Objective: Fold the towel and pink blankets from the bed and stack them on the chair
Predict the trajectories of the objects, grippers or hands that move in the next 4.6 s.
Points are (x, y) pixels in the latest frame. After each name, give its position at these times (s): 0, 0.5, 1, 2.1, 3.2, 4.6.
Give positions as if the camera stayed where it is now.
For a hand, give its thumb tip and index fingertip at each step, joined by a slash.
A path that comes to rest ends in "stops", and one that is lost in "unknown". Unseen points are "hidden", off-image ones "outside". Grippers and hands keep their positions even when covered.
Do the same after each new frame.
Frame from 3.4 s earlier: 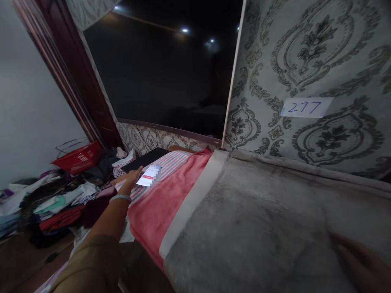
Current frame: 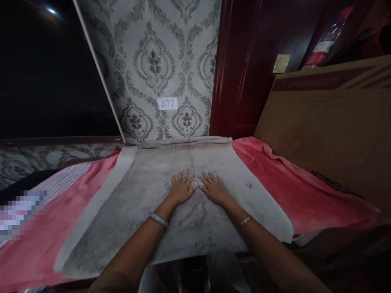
left hand: (195, 185)/(193, 174) (163, 192)/(160, 181) (125, 200)/(121, 190) (133, 201)/(131, 189) unknown
right hand: (201, 184)/(199, 174) (201, 187)/(199, 178) (202, 187)/(200, 178) (198, 204)/(193, 194) (168, 197)/(167, 198) (273, 261)/(263, 257)

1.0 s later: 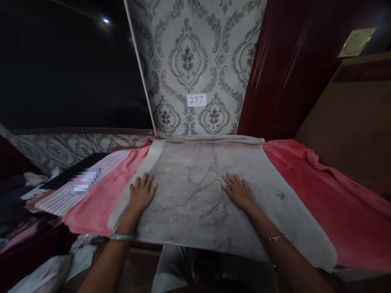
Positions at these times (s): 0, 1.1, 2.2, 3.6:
right hand: (224, 186)/(222, 177) (219, 203)/(214, 191) (191, 191)/(190, 191) (302, 283)/(289, 274)

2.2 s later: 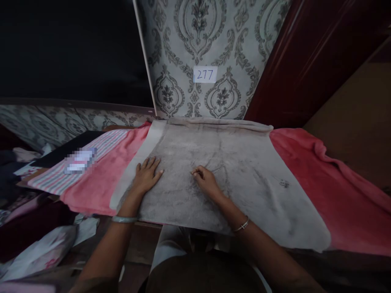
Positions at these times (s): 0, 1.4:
right hand: (195, 175)/(193, 175) (296, 259)/(283, 251)

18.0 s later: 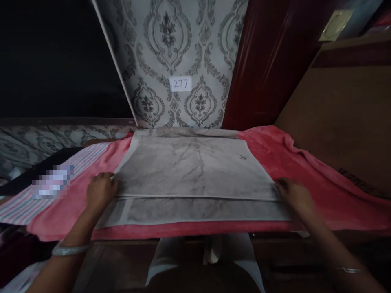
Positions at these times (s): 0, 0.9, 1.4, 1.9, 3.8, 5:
left hand: (118, 178)/(116, 177) (181, 139)/(181, 140) (181, 139)/(182, 141) (172, 138)/(170, 142) (144, 137)/(142, 138) (123, 169)/(117, 170)

